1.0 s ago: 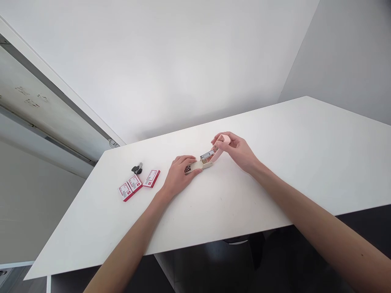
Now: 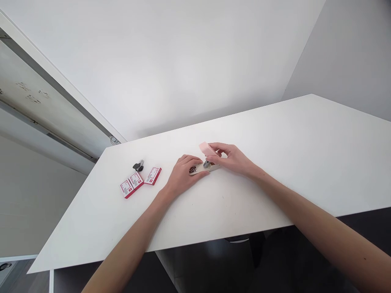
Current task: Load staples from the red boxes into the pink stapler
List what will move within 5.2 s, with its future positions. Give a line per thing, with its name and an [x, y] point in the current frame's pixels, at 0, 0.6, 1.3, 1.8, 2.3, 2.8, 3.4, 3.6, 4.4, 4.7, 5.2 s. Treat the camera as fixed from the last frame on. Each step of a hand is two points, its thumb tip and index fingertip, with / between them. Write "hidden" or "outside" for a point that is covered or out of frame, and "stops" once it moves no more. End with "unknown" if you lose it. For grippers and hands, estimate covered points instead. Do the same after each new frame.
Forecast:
pink stapler: [208, 159] [209, 157] [211, 152] [223, 159] [229, 168] stops
red and white staple box: [127, 189] [127, 189] [127, 189] [127, 189] hidden hidden [179, 188] [179, 184] [201, 169] [202, 168] [212, 174]
red and white staple box: [136, 181] [136, 181] [136, 181] [136, 181] [151, 179] [167, 177] [188, 179] [192, 179] [204, 174] [205, 176] [215, 183]
red and white staple box: [153, 176] [153, 176] [153, 176] [153, 176] [153, 176] [176, 171] [200, 172] [205, 173] [210, 171] [211, 175] [220, 184]
left hand: [208, 173]/[205, 166] [207, 171]/[199, 161] [206, 171]/[195, 154] [184, 181]/[178, 166] [152, 193]/[149, 177] [178, 187]/[171, 167] [193, 190]/[190, 167] [193, 189]/[187, 165] [218, 177]/[200, 143] [213, 183]/[197, 147] [218, 190]/[208, 157]
right hand: [206, 157]/[207, 157] [205, 160]/[203, 153] [212, 159]/[206, 140] [223, 170]/[221, 147] [231, 188]/[227, 157] [232, 188]/[227, 156] [230, 188]/[225, 156] [230, 188]/[225, 156] [234, 186]/[226, 157] stops

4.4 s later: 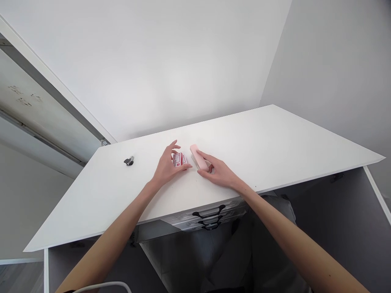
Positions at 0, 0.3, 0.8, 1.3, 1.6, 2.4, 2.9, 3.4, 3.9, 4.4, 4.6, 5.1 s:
red and white staple box: [178, 160] [179, 160] [186, 164] [187, 163] stops
red and white staple box: [180, 164] [181, 166] [188, 170] stops
red and white staple box: [185, 161] [186, 165] [192, 171] [191, 173] stops
black binder clips: [129, 161] [129, 161] [129, 161] [129, 161] [129, 161] [129, 161] [129, 161] [132, 163] [174, 158] [187, 154] stops
left hand: [191, 166]/[178, 141] [188, 171]/[177, 144] [190, 176]/[185, 152] [184, 168]/[182, 155] [185, 166]/[185, 156] [189, 167]/[186, 154] [170, 161]/[169, 153] [136, 170]/[129, 155] [167, 170]/[171, 152] [178, 166]/[184, 148] [178, 161]/[180, 148] [181, 149]/[187, 147]
right hand: [200, 171]/[196, 151] [201, 171]/[197, 151] [201, 172]/[196, 151] [200, 172]/[196, 151] [200, 172]/[195, 151] [200, 172]/[196, 151] [200, 172]/[196, 151] [200, 172]/[197, 152] [200, 172]/[196, 152] [200, 172]/[196, 151] [200, 172]/[196, 151] [212, 157]/[210, 146]

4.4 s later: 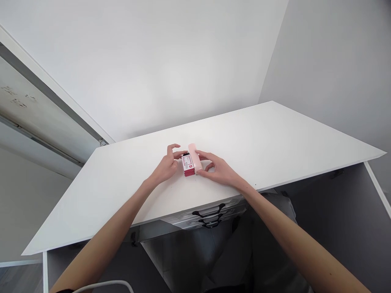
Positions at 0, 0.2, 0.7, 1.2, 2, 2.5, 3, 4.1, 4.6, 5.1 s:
pink stapler: [195, 158] [195, 158] [195, 158] [229, 146] [262, 136] stops
red and white staple box: [188, 163] [188, 163] [188, 162] [224, 149] [255, 140] stops
red and white staple box: [189, 171] [189, 171] [189, 171] [227, 156] [252, 144] stops
red and white staple box: [189, 174] [189, 174] [189, 174] [228, 159] [250, 148] stops
black binder clips: [185, 153] [186, 154] [186, 153] [210, 147] [245, 136] stops
left hand: [176, 165]/[181, 148] [176, 161]/[177, 148] [178, 149]/[185, 146] [212, 137]/[214, 136] [209, 129]/[211, 128] [164, 145]/[162, 147] [167, 156]/[154, 157] [164, 160]/[156, 158] stops
right hand: [198, 171]/[194, 151] [198, 172]/[194, 150] [210, 156]/[208, 145] [273, 138]/[275, 133] [288, 129]/[282, 128] [248, 152]/[251, 149] [218, 160]/[229, 160] [222, 163]/[230, 162] stops

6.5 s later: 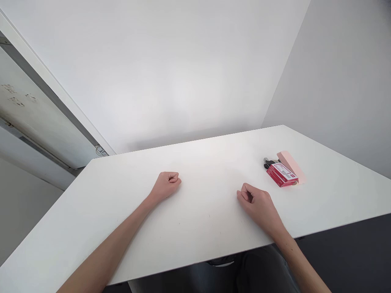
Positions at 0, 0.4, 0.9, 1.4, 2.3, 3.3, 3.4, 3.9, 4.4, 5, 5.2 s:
pink stapler: [291, 167] [291, 167] [291, 167] [291, 167] [291, 167] [291, 167] [291, 167] [291, 167] [291, 167] [282, 163] [277, 162]
red and white staple box: [284, 171] [284, 171] [284, 171] [284, 171] [284, 171] [284, 171] [284, 171] [284, 171] [284, 171] [276, 170] [271, 170]
red and white staple box: [280, 176] [280, 176] [280, 176] [280, 176] [280, 176] [280, 176] [280, 176] [280, 176] [280, 176] [272, 175] [267, 175]
red and white staple box: [279, 180] [279, 180] [279, 180] [279, 180] [279, 180] [279, 180] [279, 180] [279, 180] [279, 180] [270, 179] [265, 178]
black binder clips: [268, 164] [268, 164] [268, 164] [268, 164] [268, 164] [268, 164] [268, 164] [268, 164] [268, 164] [263, 164] [258, 164]
right hand: [241, 195]/[252, 200] [240, 195]/[251, 201] [240, 195]/[252, 201] [240, 194]/[251, 201] [239, 195]/[251, 201] [239, 195]/[251, 201] [239, 195]/[251, 201] [239, 194]/[251, 201] [290, 165]/[300, 157] [282, 166]/[284, 163] [277, 166]/[279, 162]

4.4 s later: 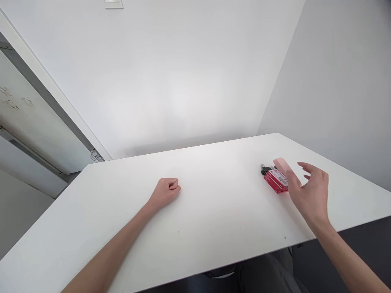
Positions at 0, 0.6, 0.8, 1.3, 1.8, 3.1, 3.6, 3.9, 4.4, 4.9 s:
pink stapler: [285, 169] [280, 169] [275, 169] [266, 169] [245, 172] [201, 187] stops
red and white staple box: [279, 177] [274, 177] [270, 177] [261, 177] [241, 181] [189, 196] [189, 196] [189, 196] [192, 201] [127, 196]
red and white staple box: [276, 182] [271, 181] [266, 182] [258, 182] [238, 186] [188, 207] [188, 207] [188, 207] [190, 214] [130, 203]
red and white staple box: [274, 186] [269, 186] [265, 185] [257, 185] [237, 189] [188, 211] [188, 211] [188, 211] [189, 215] [131, 204]
black binder clips: [265, 170] [261, 170] [257, 170] [250, 170] [231, 174] [189, 183] stops
left hand: [176, 191]/[167, 188] [176, 191]/[167, 188] [176, 191]/[167, 188] [176, 191]/[167, 188] [177, 191]/[168, 188] [180, 176]/[185, 180] [176, 181]/[182, 188] [175, 184]/[183, 191] [196, 222]/[188, 188] [137, 207]/[120, 190]
right hand: [289, 171]/[297, 164] [280, 173]/[282, 169] [275, 172]/[277, 168] [267, 172]/[268, 168] [247, 175]/[246, 170] [205, 176]/[200, 173] [212, 178]/[209, 176] [213, 179]/[210, 177] stops

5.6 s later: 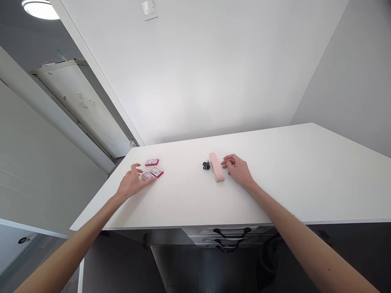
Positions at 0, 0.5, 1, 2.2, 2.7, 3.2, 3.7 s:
black binder clips: [206, 165] [206, 165] [193, 164] [159, 166] stops
left hand: [156, 178]/[142, 166] [194, 177]/[194, 168] [195, 165]/[196, 160] [209, 165]/[211, 162] [211, 167]/[210, 168] [214, 172]/[212, 171] [215, 174]/[215, 172]
right hand: [228, 163]/[224, 161] [228, 164]/[223, 162] [227, 164]/[223, 162] [218, 166]/[214, 162] [217, 164]/[214, 162] [215, 163]/[211, 161] [215, 164]/[210, 161]

